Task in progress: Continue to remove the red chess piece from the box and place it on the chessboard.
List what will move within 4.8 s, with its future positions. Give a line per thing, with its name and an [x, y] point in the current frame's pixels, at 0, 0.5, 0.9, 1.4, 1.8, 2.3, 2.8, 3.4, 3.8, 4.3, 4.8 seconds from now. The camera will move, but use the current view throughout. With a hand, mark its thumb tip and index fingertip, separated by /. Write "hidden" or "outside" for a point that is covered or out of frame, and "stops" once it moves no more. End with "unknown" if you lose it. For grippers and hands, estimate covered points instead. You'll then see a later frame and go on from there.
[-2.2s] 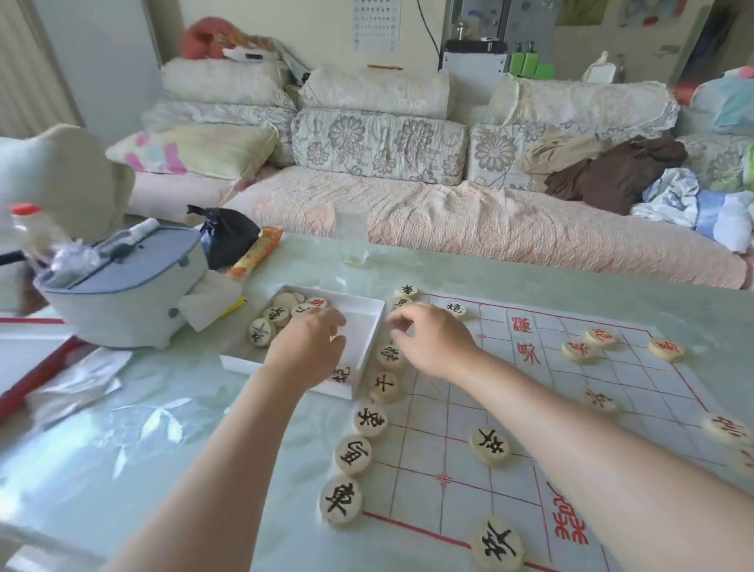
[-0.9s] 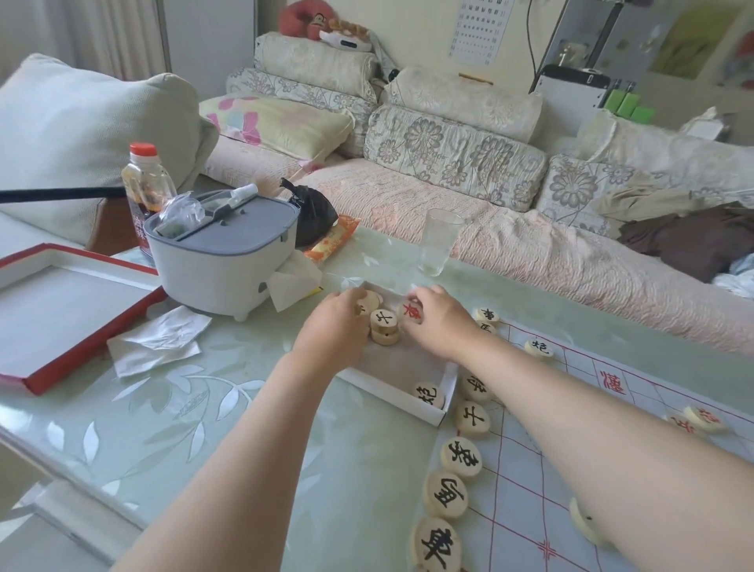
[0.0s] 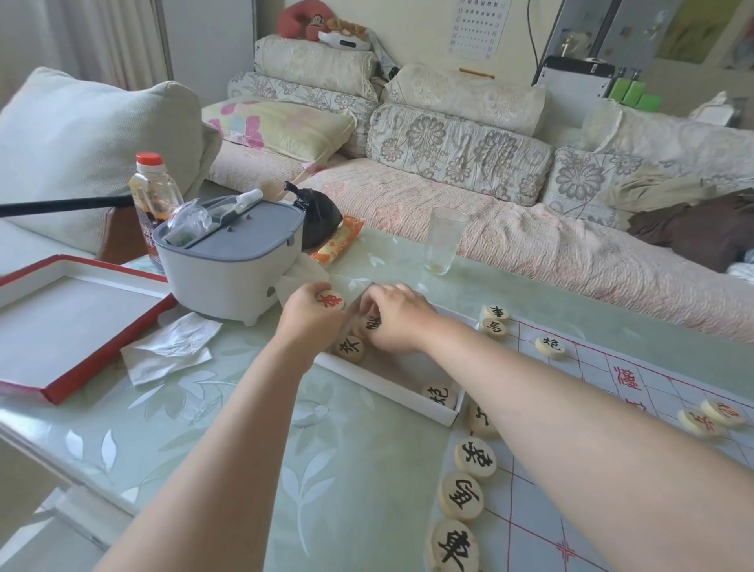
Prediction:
red chariot chess piece: [329, 301] [340, 301] [369, 297] [706, 382] outside hidden hidden outside outside outside outside
red advisor chess piece: hidden hidden [395, 308] [668, 389] outside outside outside stops
left hand: [345, 310]/[327, 281] [349, 311]/[332, 282] [375, 303]/[356, 275] [654, 389]/[643, 347] outside outside outside outside outside outside [550, 327]/[543, 321]
right hand: [363, 327]/[361, 309] [364, 331]/[349, 308] [384, 319]/[389, 290] [659, 399]/[665, 370] outside outside outside outside outside outside [585, 353]/[574, 344]

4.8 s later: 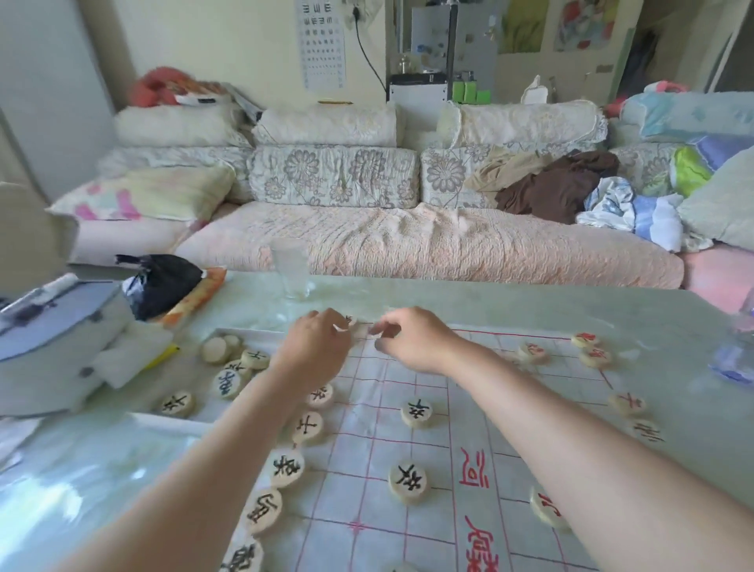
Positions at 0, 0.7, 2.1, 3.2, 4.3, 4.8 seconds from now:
red elephant chess piece: hidden hidden [164, 369] [186, 364] [462, 366] [459, 353]
red soldier chess piece: hidden hidden hidden [236, 337] [552, 339] [495, 327]
left hand: [345, 328]/[346, 323] [183, 390]/[196, 364] [167, 373]/[159, 347] [191, 374]/[184, 344] [480, 382]/[470, 350] [468, 367]/[470, 339]
right hand: [374, 342]/[368, 336] [205, 355]/[200, 329] [214, 358]/[212, 342] [218, 339]/[230, 331] [544, 347]/[548, 326] [490, 328]/[494, 323]

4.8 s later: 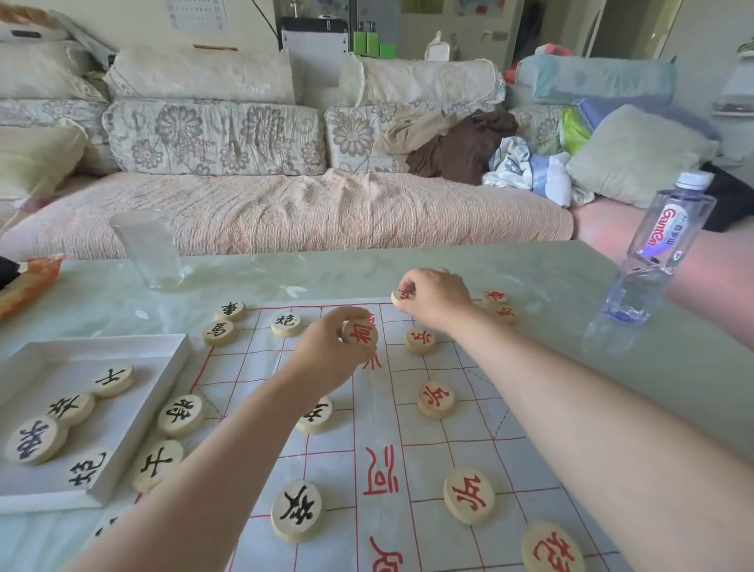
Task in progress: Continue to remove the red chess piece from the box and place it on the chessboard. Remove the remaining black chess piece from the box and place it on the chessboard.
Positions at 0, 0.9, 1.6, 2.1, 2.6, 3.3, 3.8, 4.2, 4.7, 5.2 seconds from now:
red elephant chess piece: [359, 334] [488, 302] [531, 317] [518, 330] stops
black advisor chess piece: [112, 380] [112, 380] [112, 380] [112, 380] [112, 380] [112, 380] [114, 379] outside [49, 410] [178, 362]
left hand: [370, 348]/[371, 315] [510, 323]/[484, 299] [487, 349]/[493, 337] [491, 371]/[492, 351] [414, 342]/[415, 324] outside/[16, 386] outside outside outside [45, 401]/[70, 381]
right hand: [397, 299]/[401, 292] [503, 302]/[490, 289] [525, 330]/[532, 314] [513, 339]/[533, 343] [442, 306]/[439, 314] [88, 394]/[74, 375] [98, 391]/[90, 366] outside [22, 438]/[21, 387] [147, 393]/[162, 349]

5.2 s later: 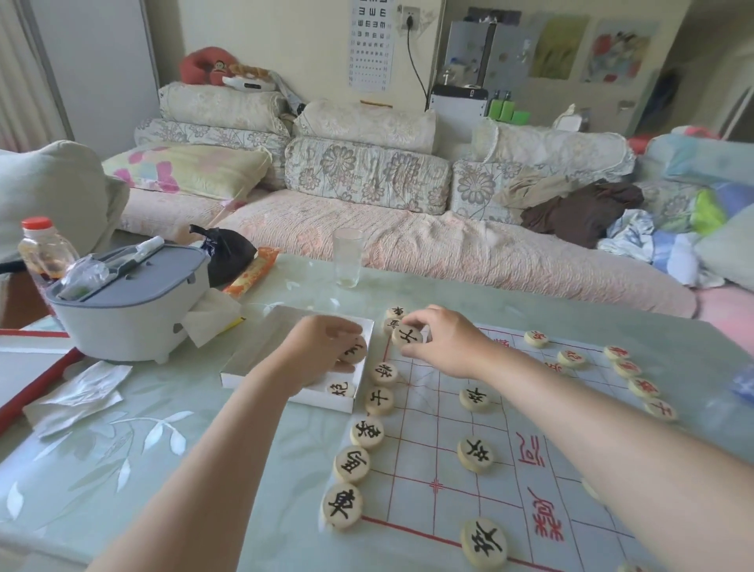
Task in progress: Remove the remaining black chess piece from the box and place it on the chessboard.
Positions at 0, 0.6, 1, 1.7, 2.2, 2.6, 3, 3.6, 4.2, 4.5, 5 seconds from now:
black advisor chess piece: [406, 336] [467, 380] [425, 352] [388, 356] stops
black soldier chess piece: [352, 351] [428, 432] [428, 437] [428, 437] [428, 435] [493, 344] [474, 346] [471, 350] stops
black soldier chess piece: [310, 352] [310, 352] [310, 352] [310, 352] [310, 352] [310, 352] [310, 352] [310, 352] [310, 352] [323, 345] [345, 332]
black elephant chess piece: [302, 370] [302, 370] [302, 370] [302, 370] [302, 370] [302, 370] [302, 370] [302, 370] [302, 370] [303, 370] [314, 351]
left hand: [354, 338]/[361, 331] [440, 452]/[446, 415] [381, 374]/[394, 360] [372, 375]/[394, 363] [413, 390]/[432, 389] [456, 386]/[460, 372] [486, 401]/[481, 382] [442, 363]/[445, 352] [284, 360]/[294, 347] [295, 366]/[295, 350] [315, 351]/[312, 344]
right hand: [398, 349]/[400, 325] [465, 393]/[461, 364] [423, 363]/[422, 335] [396, 353]/[390, 333] [430, 454]/[419, 420] [484, 356]/[483, 338] [471, 353]/[471, 338] [445, 351]/[438, 330] [336, 352]/[314, 329] [323, 353]/[284, 344] [343, 343]/[340, 313]

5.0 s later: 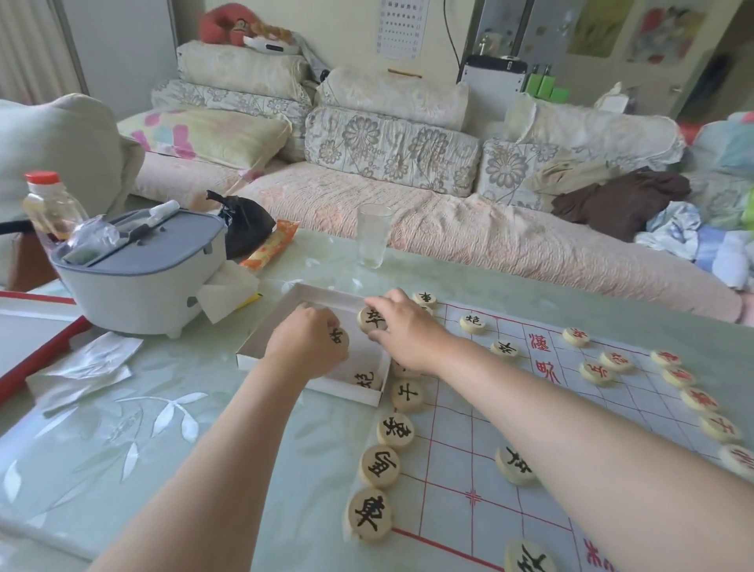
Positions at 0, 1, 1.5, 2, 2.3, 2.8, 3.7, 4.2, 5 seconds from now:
black soldier chess piece: [372, 317] [465, 377] [465, 377] [465, 377] [464, 375] [512, 312] [501, 318] stops
black elephant chess piece: [337, 336] [441, 314] [421, 319] [420, 330] stops
black cannon chess piece: [365, 379] [365, 379] [365, 379] [365, 379] [365, 379] [365, 379] [365, 379] [398, 399] [468, 443]
left hand: [339, 336]/[335, 328] [455, 328]/[441, 300] [429, 344]/[411, 325] [431, 341]/[424, 326] [455, 341]/[454, 317] [472, 350]/[471, 325] [352, 329]/[362, 325] [358, 362]/[356, 367] [457, 423]/[454, 424]
right hand: [370, 330]/[367, 296] [447, 314]/[443, 317] [432, 328]/[441, 330] [448, 330]/[447, 342] [460, 380]/[459, 357] [507, 314]/[518, 316] [395, 329]/[382, 325] [364, 379]/[367, 371] [462, 470]/[458, 425]

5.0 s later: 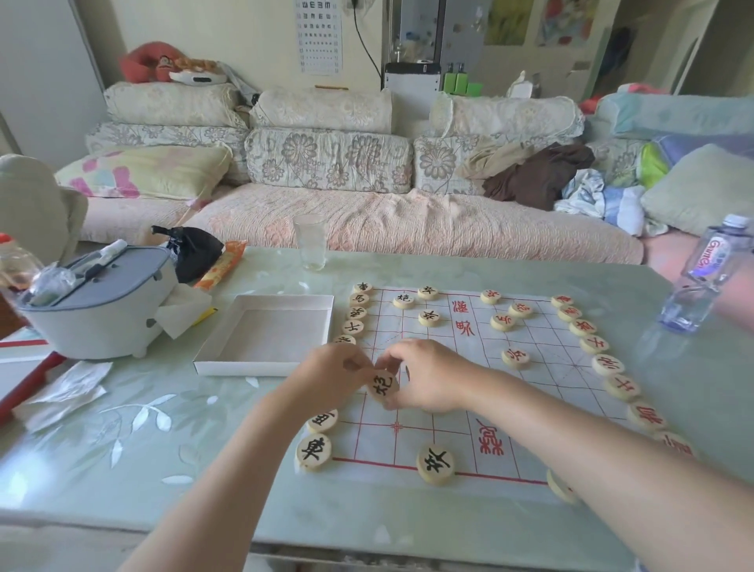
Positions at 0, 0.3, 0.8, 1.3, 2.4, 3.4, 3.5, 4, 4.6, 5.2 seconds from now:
black cannon chess piece: [383, 384] [395, 416] [395, 419] hidden hidden [397, 424] stops
black horse chess piece: [322, 419] [322, 419] [322, 419] [322, 419] [319, 404] [323, 417] stops
left hand: [373, 372]/[372, 373] [382, 412]/[387, 406] [316, 407]/[329, 403] [329, 466]/[298, 439] [316, 386]/[303, 384] [315, 409]/[309, 397] [310, 395]/[314, 386] [316, 375]/[325, 364] [278, 364]/[279, 360] [325, 344]/[333, 336]
right hand: [377, 403]/[375, 374] [389, 428]/[391, 405] [382, 429]/[372, 396] [345, 417]/[302, 398] [320, 423]/[299, 387] [356, 375]/[344, 363] [352, 380]/[346, 368] [339, 372]/[346, 357] [346, 369]/[350, 355] [362, 343]/[357, 338]

